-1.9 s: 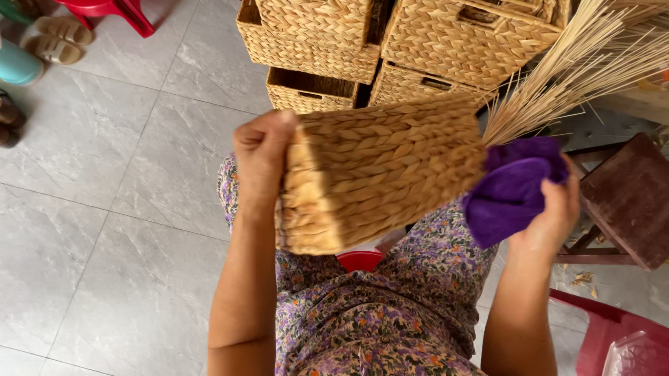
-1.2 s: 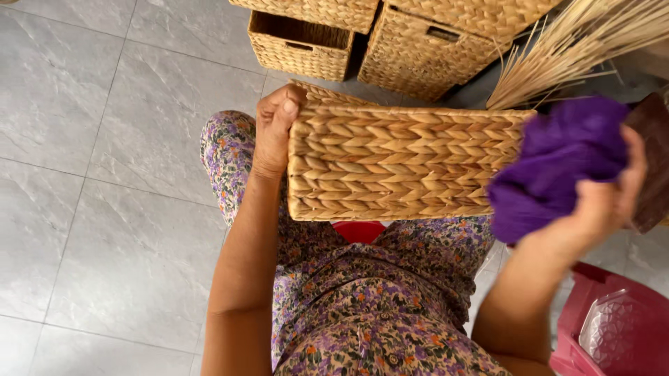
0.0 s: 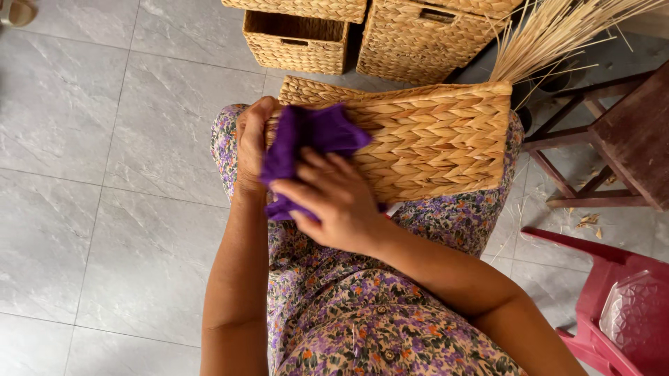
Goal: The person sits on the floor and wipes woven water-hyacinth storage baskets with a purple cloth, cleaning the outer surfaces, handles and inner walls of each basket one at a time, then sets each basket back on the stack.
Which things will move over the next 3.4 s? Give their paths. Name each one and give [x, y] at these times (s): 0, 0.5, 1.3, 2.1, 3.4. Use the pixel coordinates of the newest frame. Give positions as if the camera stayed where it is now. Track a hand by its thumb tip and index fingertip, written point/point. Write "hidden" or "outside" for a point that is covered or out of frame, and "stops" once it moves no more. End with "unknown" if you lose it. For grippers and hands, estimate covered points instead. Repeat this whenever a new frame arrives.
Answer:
purple cloth: [306, 155] [472, 125] [331, 156] [294, 165] [446, 119]
right hand: [293, 206]/[278, 179] [451, 165]/[452, 139] [327, 200]/[313, 178] [282, 226]/[257, 206] [428, 158]/[427, 131]

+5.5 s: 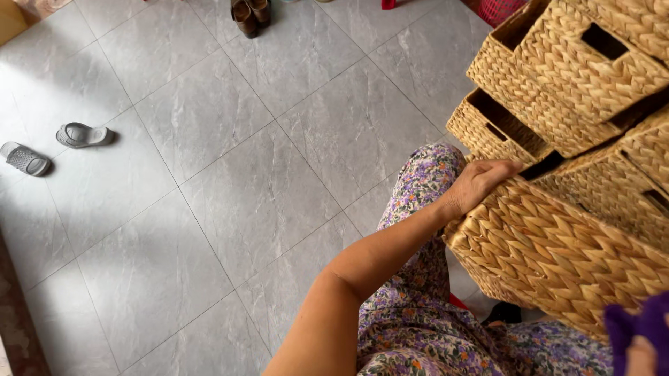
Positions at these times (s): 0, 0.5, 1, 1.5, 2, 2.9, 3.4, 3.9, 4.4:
rectangular woven water-hyacinth basket: [565, 256] [591, 268] [568, 269] [556, 263] [546, 260] [551, 264] [560, 261] stops
purple cloth: [640, 332] [492, 231] [668, 323] [506, 243] [665, 325] [660, 321] [574, 260] [563, 265] [532, 268]
left hand: [512, 164]/[526, 164] [504, 161]/[517, 159] [497, 172]/[498, 187] [478, 163]/[477, 186] [538, 192]/[513, 191] [562, 203]/[519, 201] [580, 191]/[530, 202] [581, 189]/[534, 203] [578, 193]/[535, 208]
right hand: [614, 310]/[636, 287] [466, 268]/[465, 240] [603, 324]/[629, 309] [474, 266]/[486, 247] [633, 332]/outside [610, 325]/[648, 310] [533, 286]/[543, 262] [506, 285]/[524, 267] [505, 295]/[510, 274]

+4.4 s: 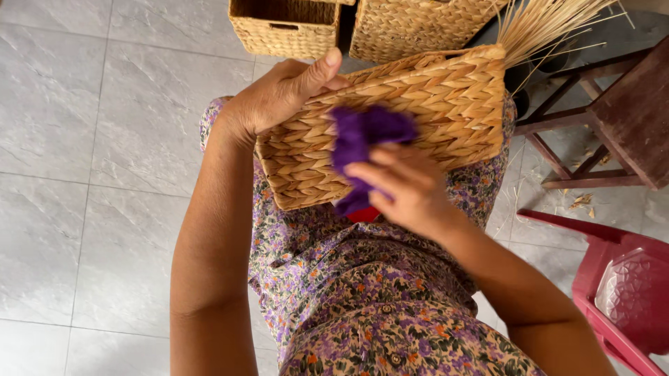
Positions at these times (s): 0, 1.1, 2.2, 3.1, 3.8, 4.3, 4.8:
rectangular woven water-hyacinth basket: [380, 125] [382, 126] [395, 110] [378, 122] [372, 128] [367, 119] [368, 126]
purple cloth: [368, 146] [399, 124] [547, 113] [412, 129] [445, 116] [341, 144] [448, 119]
left hand: [330, 62]/[337, 88] [342, 76]/[344, 91] [406, 20]/[404, 44] [299, 79]/[300, 102] [304, 76]/[322, 70] [286, 70]/[305, 79] [296, 68]/[314, 83]
right hand: [370, 182]/[354, 169] [393, 160]/[381, 144] [590, 115]/[602, 67] [400, 140]/[417, 86] [433, 139]/[438, 103] [301, 197]/[283, 167] [438, 130]/[449, 104]

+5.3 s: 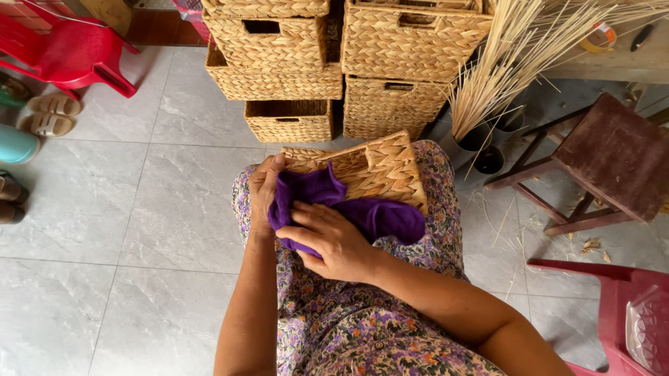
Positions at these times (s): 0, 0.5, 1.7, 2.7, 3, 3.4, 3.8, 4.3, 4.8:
rectangular woven water-hyacinth basket: [352, 183] [357, 193] [359, 192] [358, 194] [370, 191] [364, 182] [368, 180] [369, 191] [366, 187]
purple cloth: [332, 209] [417, 179] [315, 212] [310, 224] [388, 199] [415, 178] [330, 209] [435, 183] [335, 212]
left hand: [280, 155]/[294, 166] [291, 157]/[307, 164] [285, 160]/[299, 170] [285, 163]/[298, 176] [297, 170]/[306, 162] [293, 150]/[309, 159] [286, 147]/[302, 154] [297, 161]/[312, 168] [286, 158]/[301, 172]
right hand: [301, 249]/[281, 230] [414, 183]/[413, 162] [298, 253]/[278, 241] [295, 272]/[272, 261] [378, 243]/[367, 223] [412, 197]/[411, 181] [306, 249]/[280, 233] [437, 203]/[433, 184] [314, 260]/[290, 242]

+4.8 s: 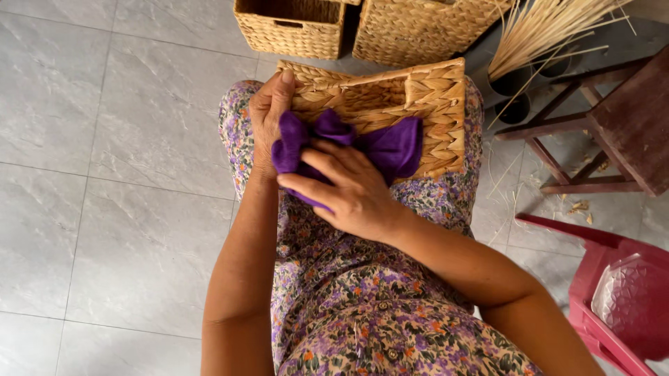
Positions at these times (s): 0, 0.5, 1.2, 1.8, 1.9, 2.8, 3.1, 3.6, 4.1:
rectangular woven water-hyacinth basket: [376, 122] [373, 129] [381, 131] [373, 125] [378, 122] [350, 132] [329, 119] [362, 144] [387, 133]
purple cloth: [340, 149] [453, 103] [423, 104] [325, 168] [336, 164] [484, 146] [566, 153] [509, 106] [336, 129]
left hand: [284, 73]/[301, 93] [291, 74]/[309, 96] [284, 80]/[304, 107] [273, 80]/[299, 94] [278, 76]/[300, 99] [450, 64]/[421, 71] [269, 31]/[266, 81] [242, 82]/[248, 109] [257, 76]/[268, 104]
right hand: [309, 200]/[285, 180] [447, 125]/[451, 92] [401, 134]/[389, 116] [289, 225]/[262, 210] [305, 221]/[280, 207] [490, 145]/[506, 115] [607, 154]/[628, 113] [526, 119]/[551, 79] [290, 183]/[282, 153]

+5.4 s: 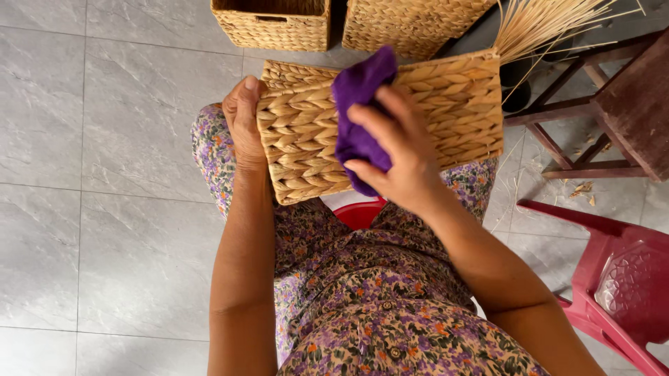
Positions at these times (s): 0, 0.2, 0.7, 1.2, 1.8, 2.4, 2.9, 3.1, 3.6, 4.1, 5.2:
rectangular woven water-hyacinth basket: [378, 125] [380, 124] [367, 116] [359, 109] [358, 108] [355, 106] [362, 105] [363, 104] [361, 110] [364, 106] [348, 133]
purple cloth: [364, 117] [276, 133] [470, 86] [264, 133] [396, 75] [387, 84] [305, 108] [291, 130] [444, 81] [318, 126] [470, 83]
left hand: [249, 81]/[257, 111] [245, 77]/[258, 102] [244, 76]/[263, 96] [240, 75]/[260, 82] [242, 69]/[264, 82] [239, 70]/[261, 86] [250, 71]/[259, 79] [245, 75]/[253, 76] [242, 74]/[264, 82] [244, 78]/[262, 97] [242, 29]/[248, 35]
right hand: [344, 154]/[351, 111] [283, 183]/[267, 164] [461, 93]/[474, 66] [270, 181]/[243, 163] [389, 99]/[388, 67] [390, 99]/[378, 76] [300, 152]/[287, 132] [276, 178]/[255, 159] [440, 88]/[440, 60] [318, 174]/[303, 151] [496, 60]/[500, 37]

